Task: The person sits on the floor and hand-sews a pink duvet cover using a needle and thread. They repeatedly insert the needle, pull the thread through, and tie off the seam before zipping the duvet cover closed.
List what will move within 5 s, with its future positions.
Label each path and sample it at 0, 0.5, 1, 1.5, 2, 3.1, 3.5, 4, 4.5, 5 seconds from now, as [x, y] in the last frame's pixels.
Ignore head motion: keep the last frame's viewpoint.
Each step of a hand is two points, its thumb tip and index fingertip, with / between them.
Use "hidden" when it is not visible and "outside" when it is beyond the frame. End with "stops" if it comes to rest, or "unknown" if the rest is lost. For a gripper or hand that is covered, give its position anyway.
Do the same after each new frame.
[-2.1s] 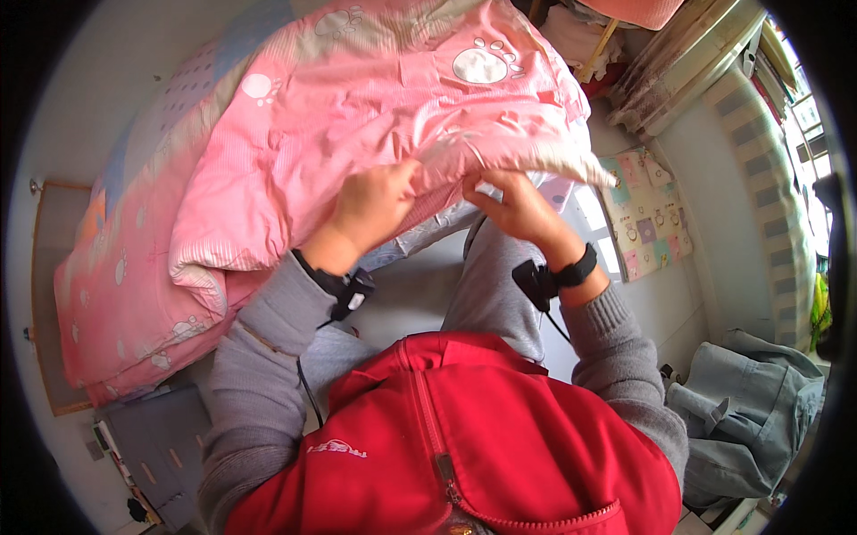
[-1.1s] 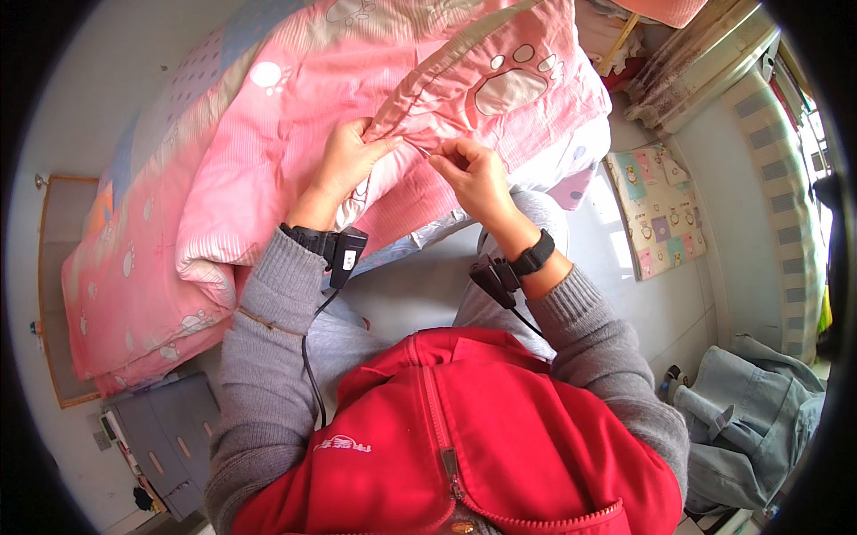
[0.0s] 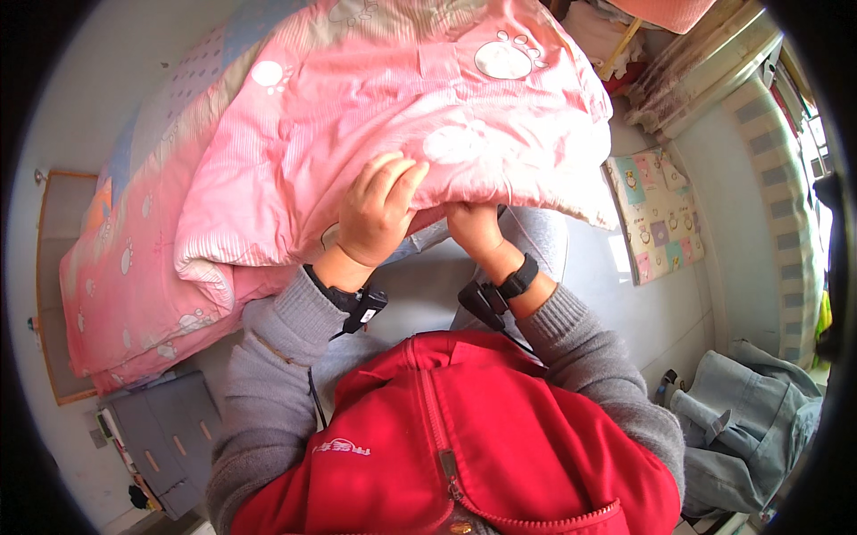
left hand: [410, 190]/[423, 162] [405, 205]/[419, 175] [408, 206]/[421, 179] [414, 200]/[420, 166] [410, 208]/[428, 175] [417, 205]/[424, 173] [415, 213]/[427, 178] [416, 211]/[424, 176] [415, 211]/[428, 178] [418, 216]/[433, 181]
right hand: [443, 196]/[439, 175] [444, 207]/[441, 185] [432, 209]/[432, 184] [433, 214]/[427, 194] [436, 207]/[430, 188] [445, 198]/[437, 181] [441, 196]/[435, 179] [446, 196]/[439, 179] [444, 195]/[436, 177] [454, 202]/[443, 181]

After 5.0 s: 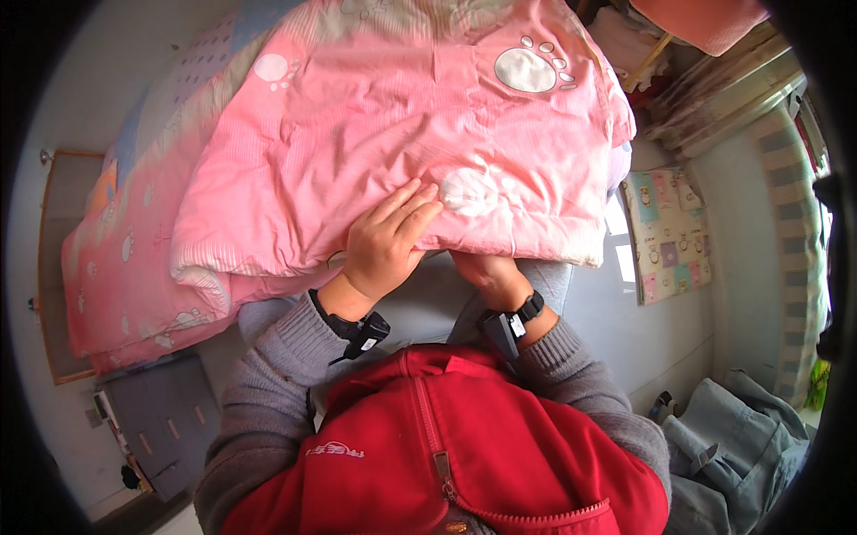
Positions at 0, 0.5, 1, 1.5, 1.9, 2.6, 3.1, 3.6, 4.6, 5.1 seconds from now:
sewing needle with thread: hidden [496, 206] [450, 179] [726, 162] [760, 265] [458, 222] [441, 216] [448, 217] [443, 216] [438, 205]
left hand: [422, 235]/[440, 201] [434, 236]/[453, 215] [438, 239]/[450, 221] [451, 227]/[451, 201] [426, 218]/[427, 209] [396, 218]/[395, 204] [398, 223]/[398, 208] [403, 226]/[405, 207] stops
right hand: [461, 221]/[452, 196] [508, 222]/[507, 212] [463, 181]/[461, 177] [775, 159]/[769, 144] [783, 262]/[782, 259] [468, 224]/[470, 221] [456, 221]/[453, 215] [461, 218]/[462, 213] [459, 213]/[455, 208] [449, 206]/[449, 197]

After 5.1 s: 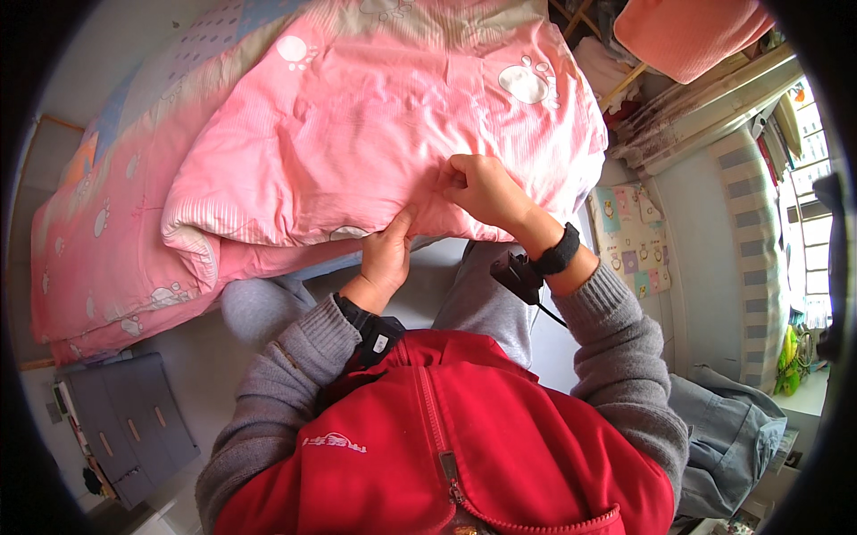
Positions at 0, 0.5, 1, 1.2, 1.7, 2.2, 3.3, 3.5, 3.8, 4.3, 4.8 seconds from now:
sewing needle with thread: [441, 189] [451, 185] [461, 182] [451, 196] [444, 194] [441, 192] [439, 193] [438, 193] [442, 189] [442, 185] hidden
right hand: [452, 190]/[450, 183] [443, 191]/[444, 191] [466, 186]/[470, 179] [460, 193]/[465, 188] [455, 193]/[458, 188] [455, 190]/[457, 188] [438, 190]/[445, 187] [451, 193]/[463, 186] [450, 189]/[458, 185] [452, 186]/[455, 181] [473, 179]/[471, 169]

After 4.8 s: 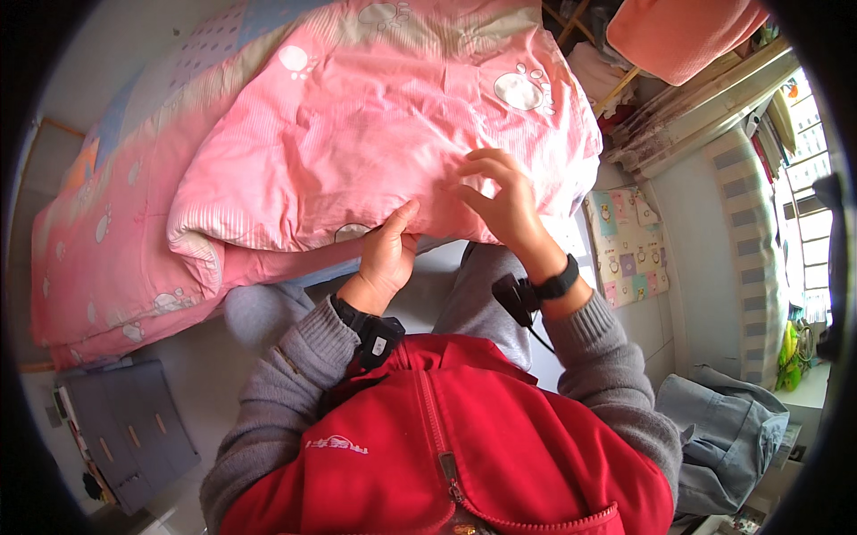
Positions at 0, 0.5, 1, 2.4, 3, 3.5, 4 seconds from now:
sewing needle with thread: hidden hidden hidden hidden [623, 320] [470, 267] hidden
left hand: [411, 204]/[412, 193] [412, 194]/[416, 182] [410, 196]/[411, 185] [407, 187]/[414, 176] [412, 187]/[422, 175] [427, 245]/[438, 236] [415, 210]/[430, 186]
right hand: [471, 185]/[469, 176] [438, 214]/[433, 202] [429, 204]/[424, 191] [517, 215]/[505, 203] [623, 317]/[620, 322] [481, 271]/[480, 267] [463, 235]/[461, 218]

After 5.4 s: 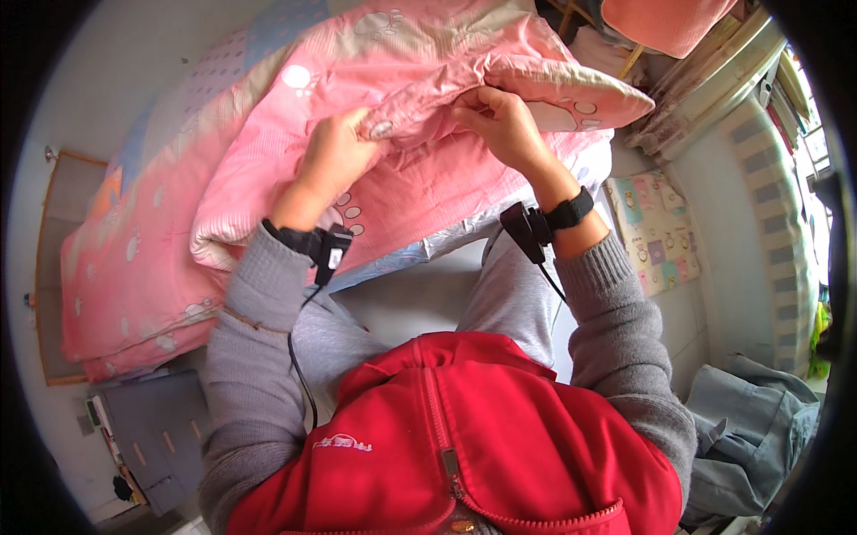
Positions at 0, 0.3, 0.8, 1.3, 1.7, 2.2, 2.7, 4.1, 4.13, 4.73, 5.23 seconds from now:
sewing needle with thread: [451, 111] [427, 137] [410, 137] hidden hidden hidden hidden [552, 219] [551, 216] [449, 230] [444, 232]
left hand: [380, 140]/[379, 119] [367, 115]/[376, 99] [375, 121]/[388, 106] [383, 151]/[391, 129] [400, 208]/[415, 183] [395, 209]/[413, 183] [396, 217]/[418, 191] [398, 225]/[415, 203] [399, 229]/[415, 207] [418, 251]/[422, 235] [435, 238]/[441, 229]
right hand: [452, 118]/[453, 115] [430, 136]/[435, 138] [413, 141]/[412, 141] [423, 166]/[422, 162] [425, 217]/[427, 193] [430, 219]/[429, 198] [435, 225]/[433, 205] [553, 225]/[555, 222] [556, 217]/[559, 214] [466, 219]/[475, 197] [451, 229]/[458, 211]

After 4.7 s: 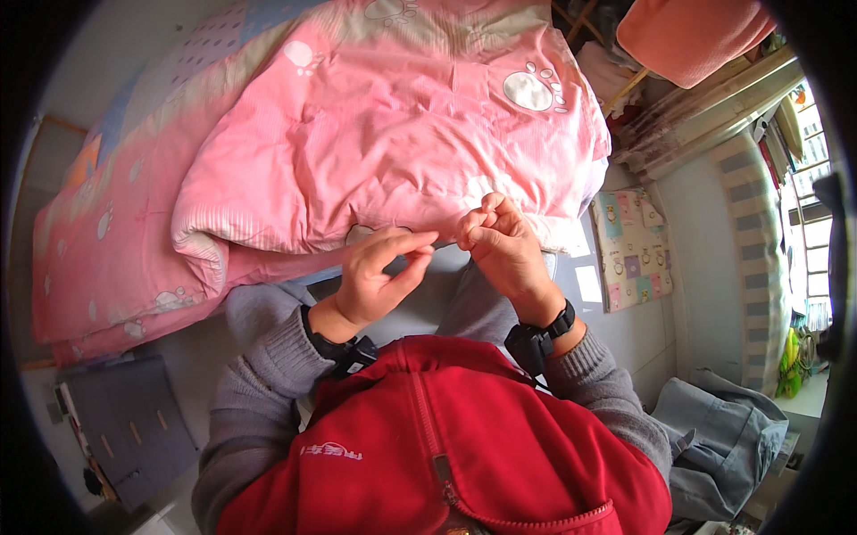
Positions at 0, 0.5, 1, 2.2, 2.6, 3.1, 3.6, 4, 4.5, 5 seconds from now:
sewing needle with thread: [455, 238] [449, 239] [445, 239] [446, 238] [446, 237] [446, 236] [445, 238] [455, 227] [420, 189] [432, 156]
left hand: [420, 257]/[428, 241] [437, 245]/[445, 235] [441, 242]/[440, 239] [440, 240]/[438, 240] [439, 239]/[440, 237] [439, 239]/[437, 239] [439, 240]/[439, 239] [412, 258]/[413, 263] [403, 203]/[405, 199] [409, 207]/[402, 206]
right hand: [475, 229]/[484, 207] [458, 238]/[466, 219] [454, 239]/[465, 223] [456, 239]/[463, 222] [454, 237]/[463, 221] [454, 237]/[463, 221] [452, 238]/[461, 225] [463, 226]/[463, 219] [431, 193]/[432, 188] [430, 163]/[436, 162]

